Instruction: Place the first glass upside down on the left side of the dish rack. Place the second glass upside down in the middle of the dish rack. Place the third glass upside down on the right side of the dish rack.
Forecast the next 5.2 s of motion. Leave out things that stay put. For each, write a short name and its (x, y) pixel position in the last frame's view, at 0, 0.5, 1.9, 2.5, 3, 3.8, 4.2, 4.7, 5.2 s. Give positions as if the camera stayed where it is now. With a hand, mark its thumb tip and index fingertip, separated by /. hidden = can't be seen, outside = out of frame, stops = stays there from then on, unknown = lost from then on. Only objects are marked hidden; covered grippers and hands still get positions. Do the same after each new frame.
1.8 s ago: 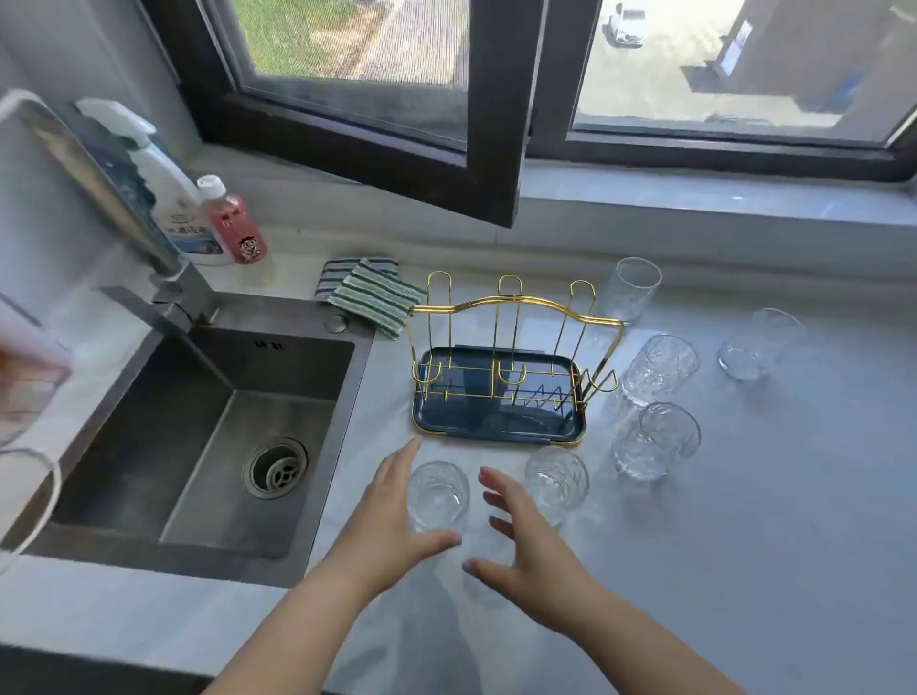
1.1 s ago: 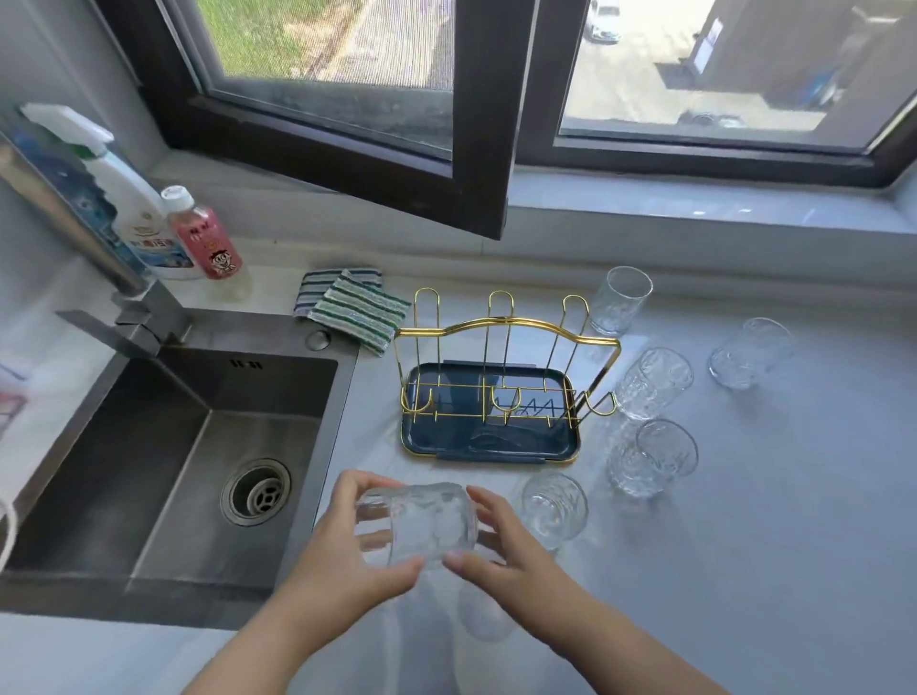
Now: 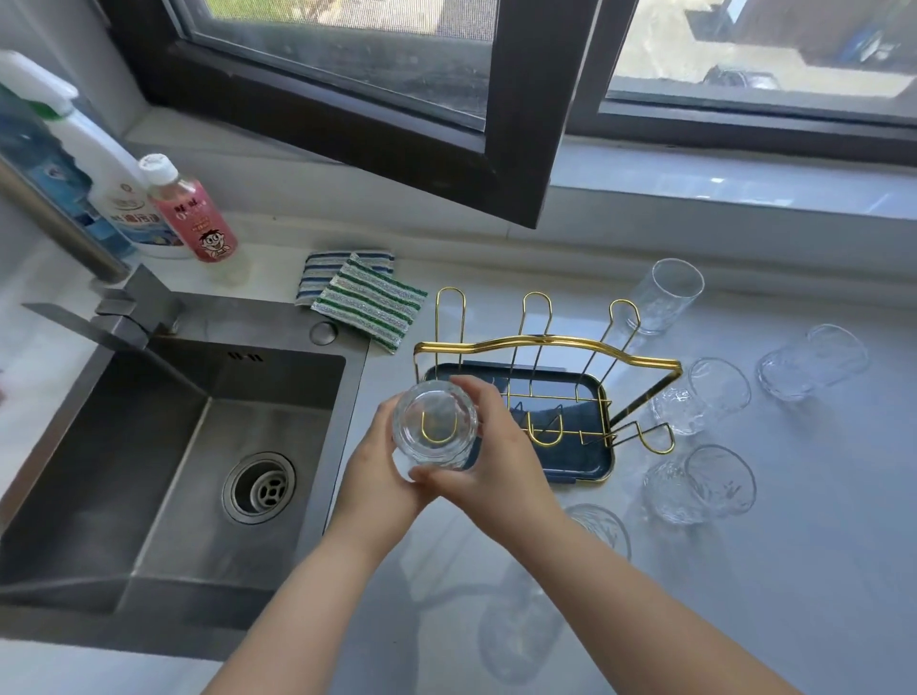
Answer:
clear drinking glass: (596, 535) (596, 535) (626, 501) (550, 425) (546, 435) (568, 450) stops
clear drinking glass: (698, 484) (698, 484) (698, 484) (698, 484) (698, 484) (698, 484) (711, 480) (824, 534) (671, 437)
left hand: (454, 472)/(434, 403) (453, 508)/(401, 434) (610, 584)/(560, 440) (571, 463)/(521, 361) (562, 461)/(512, 369) (741, 548)/(682, 445) (755, 517)/(723, 438) (851, 630)/(790, 491) (726, 486)/(688, 368)
right hand: (416, 476)/(445, 381) (446, 528)/(488, 422) (624, 581)/(655, 453) (522, 476)/(548, 375) (528, 477)/(550, 381) (703, 544)/(744, 475) (714, 522)/(729, 459) (905, 623)/(833, 479) (654, 494)/(676, 374)

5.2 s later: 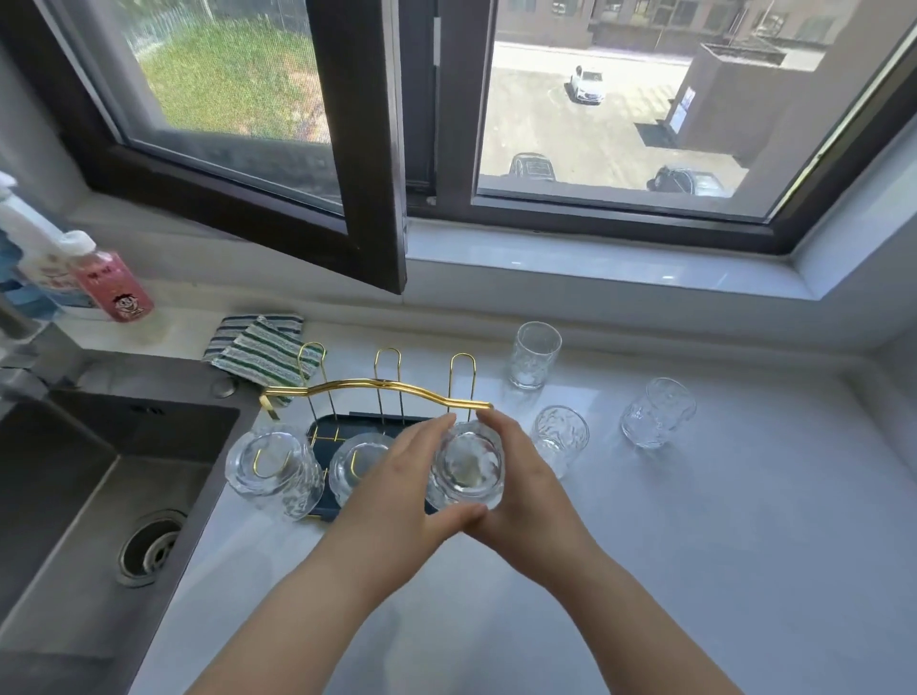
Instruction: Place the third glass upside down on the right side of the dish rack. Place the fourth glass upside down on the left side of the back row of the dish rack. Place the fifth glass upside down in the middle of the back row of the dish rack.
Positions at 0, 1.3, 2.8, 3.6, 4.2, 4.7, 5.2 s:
clear drinking glass: (557, 440) (557, 440) (523, 334) (462, 371) (459, 387) stops
left hand: (491, 503)/(466, 403) (588, 498)/(530, 439) (510, 383)/(492, 303) (465, 395)/(443, 344) (477, 383)/(455, 329) (666, 434)/(627, 369) (677, 431)/(647, 375)
right hand: (441, 515)/(469, 410) (571, 491)/(596, 426) (513, 372)/(545, 286) (447, 403)/(462, 336) (500, 409)/(521, 350) (664, 464)/(701, 432) (647, 437)/(684, 402)

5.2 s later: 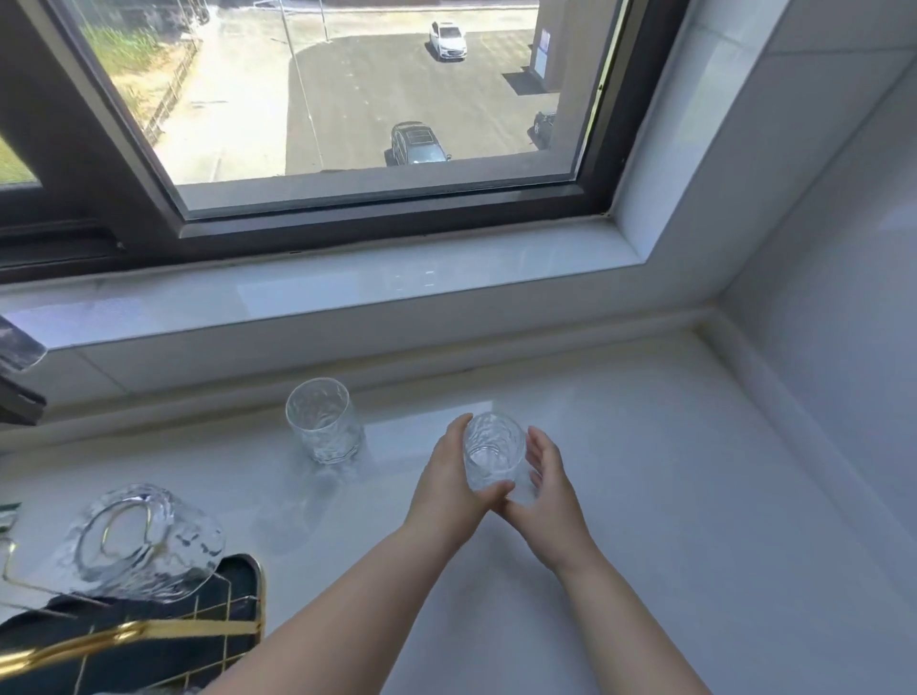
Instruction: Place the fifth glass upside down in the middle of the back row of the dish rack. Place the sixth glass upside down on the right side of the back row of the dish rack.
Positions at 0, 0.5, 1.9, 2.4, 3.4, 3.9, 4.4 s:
clear drinking glass: (494, 450) (482, 455) outside outside outside stops
clear drinking glass: (324, 421) (324, 421) (324, 421) (324, 421) (324, 421) (340, 417) (80, 426)
left hand: (511, 482)/(469, 412) (512, 491)/(471, 422) outside outside (312, 445)/(280, 372) (331, 444)/(333, 390) (26, 521)/(31, 363)
right hand: (481, 497)/(523, 430) (471, 511)/(514, 427) outside outside (337, 477)/(384, 405) (308, 453)/(327, 395) (106, 450)/(151, 381)

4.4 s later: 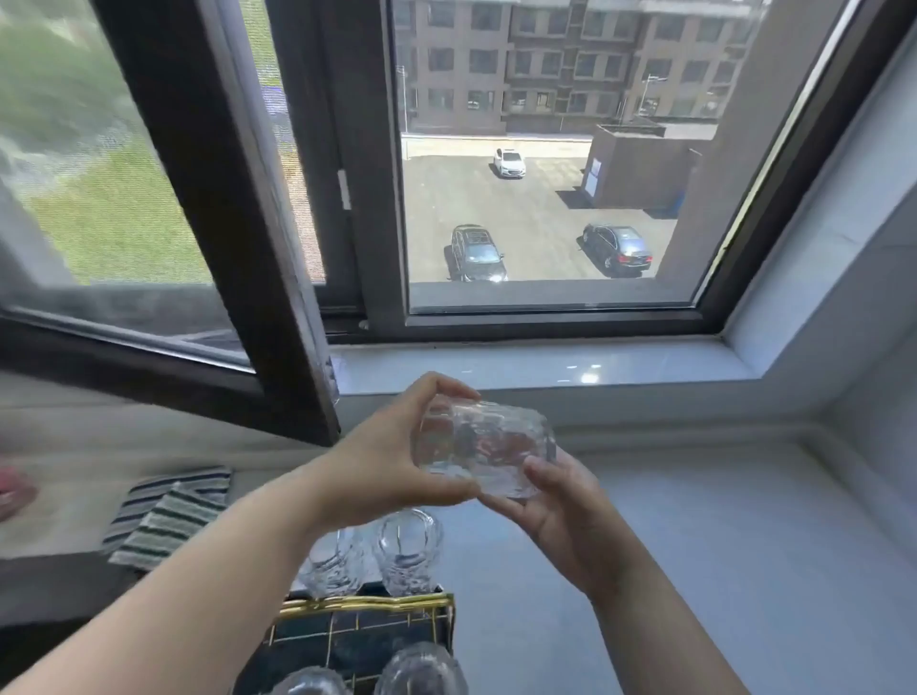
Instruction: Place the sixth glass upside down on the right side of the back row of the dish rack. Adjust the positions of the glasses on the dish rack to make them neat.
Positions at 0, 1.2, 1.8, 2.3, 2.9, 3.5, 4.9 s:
clear drinking glass: (311, 684) (311, 684) (311, 684) (311, 684) outside outside hidden
clear drinking glass: (421, 674) (421, 674) (421, 674) (421, 674) (421, 674) hidden outside
clear drinking glass: (484, 447) (209, 557) (209, 576) stops
left hand: (482, 496)/(485, 407) (232, 611)/(215, 533) (191, 618)/(191, 535) outside outside outside/(295, 632) outside/(413, 628)
right hand: (508, 462)/(484, 427) (222, 611)/(209, 512) (204, 591)/(197, 488) outside/(146, 683) outside/(160, 663) outside/(281, 641) outside/(432, 635)

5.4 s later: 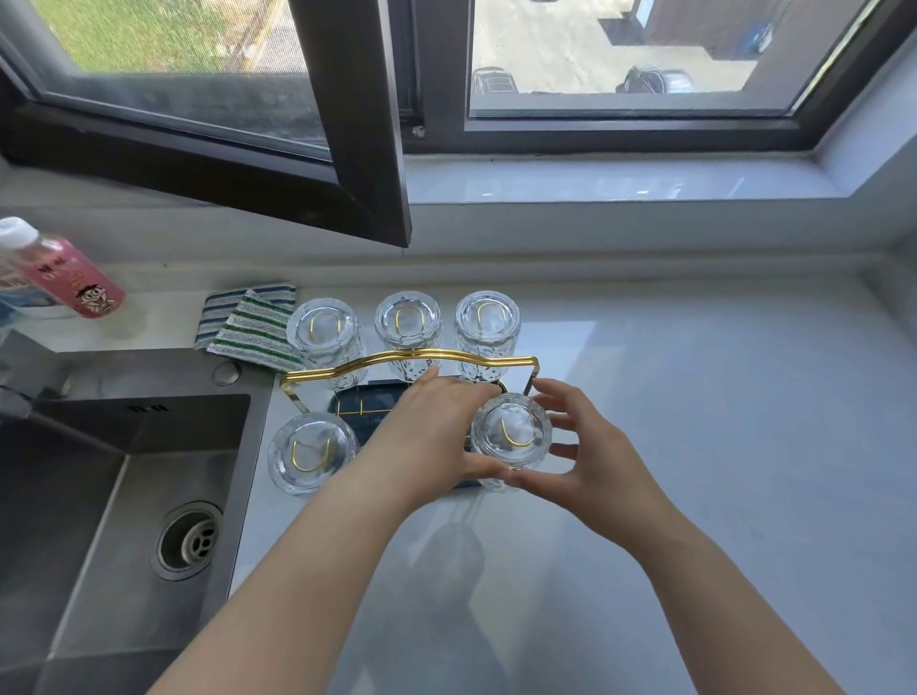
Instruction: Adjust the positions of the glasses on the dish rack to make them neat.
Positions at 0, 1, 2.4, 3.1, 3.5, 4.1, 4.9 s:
clear drinking glass: (486, 331) (486, 331) (493, 319) (480, 353) stops
clear drinking glass: (408, 331) (408, 331) (408, 331) (408, 320) (408, 322) (409, 353) (409, 353)
left hand: (520, 464)/(512, 376) (417, 397)/(426, 338) (486, 348)/(491, 277) (400, 351)/(400, 287) (402, 348)/(401, 292) (323, 363)/(308, 286) (322, 364)/(313, 295)
right hand: (497, 479)/(526, 380) (552, 396)/(566, 349) (485, 353)/(495, 277) (410, 354)/(397, 278) (407, 357)/(395, 286) (347, 348)/(331, 277) (339, 360)/(320, 284)

